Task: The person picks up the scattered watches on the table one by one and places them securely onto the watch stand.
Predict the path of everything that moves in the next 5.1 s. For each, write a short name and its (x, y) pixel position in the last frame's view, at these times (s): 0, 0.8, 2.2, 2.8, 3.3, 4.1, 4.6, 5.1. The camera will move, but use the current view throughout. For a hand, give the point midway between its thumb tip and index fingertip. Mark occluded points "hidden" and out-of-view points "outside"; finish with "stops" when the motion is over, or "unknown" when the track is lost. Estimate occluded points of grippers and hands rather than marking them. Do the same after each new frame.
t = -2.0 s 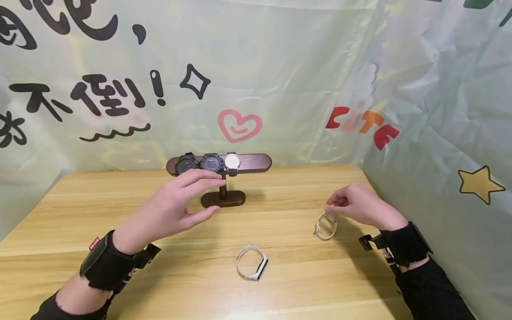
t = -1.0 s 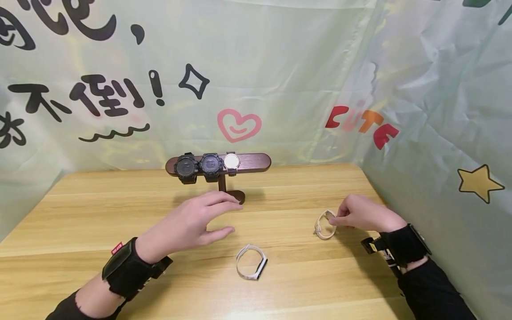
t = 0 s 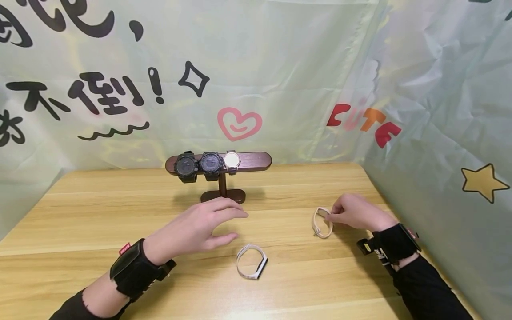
cream analog watch: (322, 222) (316, 220) (295, 204) (284, 199) (271, 195) (244, 195) (231, 192) (226, 192)
left hand: (246, 228) (246, 231) (247, 228) (247, 216) (245, 208) (241, 203) (231, 195) (224, 191)
right hand: (336, 223) (323, 217) (304, 198) (294, 194) (282, 189) (255, 189) (243, 189) (237, 194)

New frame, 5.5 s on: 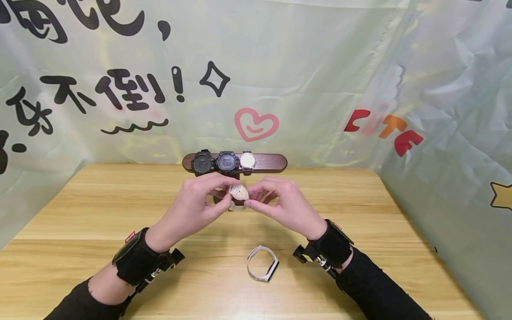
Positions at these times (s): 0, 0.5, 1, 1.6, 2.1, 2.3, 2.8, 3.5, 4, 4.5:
cream analog watch: (238, 195) (239, 198) (238, 194) (240, 189) (237, 189) (233, 186) (200, 162) (165, 149) (179, 159) (183, 161)
left hand: (240, 191) (238, 191) (239, 190) (244, 192) (243, 192) (239, 189) (203, 166) (170, 151) (181, 160) (186, 161)
right hand: (249, 202) (250, 211) (247, 210) (247, 207) (246, 206) (249, 201) (276, 172) (285, 164) stops

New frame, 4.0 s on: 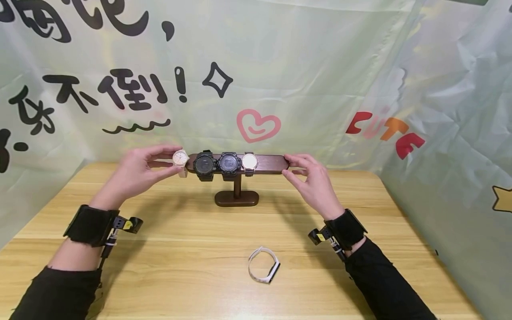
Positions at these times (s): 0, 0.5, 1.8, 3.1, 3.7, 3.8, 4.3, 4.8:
cream analog watch: (181, 159) (185, 161) (190, 161) stops
left hand: (183, 160) (188, 161) (193, 161) (196, 163) (196, 163) (196, 163) (195, 161) (190, 158)

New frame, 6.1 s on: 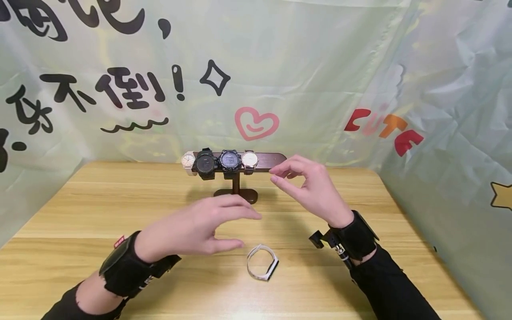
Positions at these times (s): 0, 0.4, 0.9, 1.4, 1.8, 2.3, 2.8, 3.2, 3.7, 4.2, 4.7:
white fitness band with black screen: (262, 263) (262, 263) (262, 263) (262, 263) (263, 263) (260, 266) (255, 264) (251, 245) (244, 220) (241, 201) (237, 191)
left hand: (256, 233) (266, 253) (268, 261) (268, 265) (267, 266) (265, 269) (261, 269) (257, 250) (247, 224) (242, 204) (237, 191)
right hand: (275, 179) (270, 191) (261, 200) (257, 204) (257, 205) (257, 204) (258, 205) (259, 202) (262, 198) (261, 199) (251, 206)

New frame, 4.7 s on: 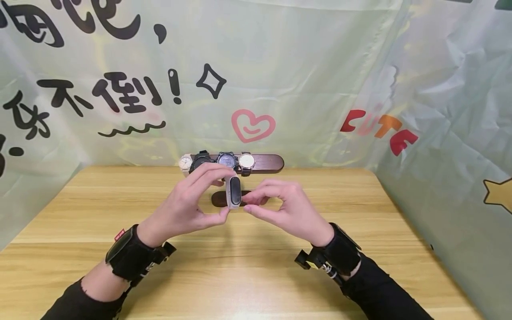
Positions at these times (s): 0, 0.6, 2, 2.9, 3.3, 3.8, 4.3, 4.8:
white fitness band with black screen: (234, 192) (236, 191) (245, 182) (268, 162) (275, 158) (284, 154) (288, 155) (284, 160)
left hand: (234, 192) (236, 191) (234, 184) (219, 172) (213, 168) (205, 163) stops
right hand: (248, 207) (242, 212) (249, 200) (274, 179) (280, 174) (291, 169) (294, 169) (291, 174)

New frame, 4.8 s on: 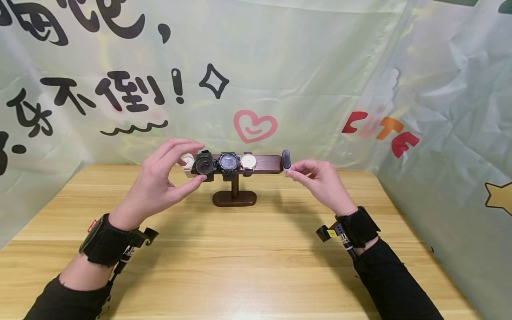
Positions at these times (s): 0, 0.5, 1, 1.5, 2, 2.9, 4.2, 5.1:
white fitness band with black screen: (286, 161) (280, 165) (279, 167) (280, 167) (278, 165) (274, 164) (274, 164) (265, 163)
right hand: (293, 174) (286, 179) (282, 181) (280, 181) (279, 180) (279, 176) (279, 165) (267, 165)

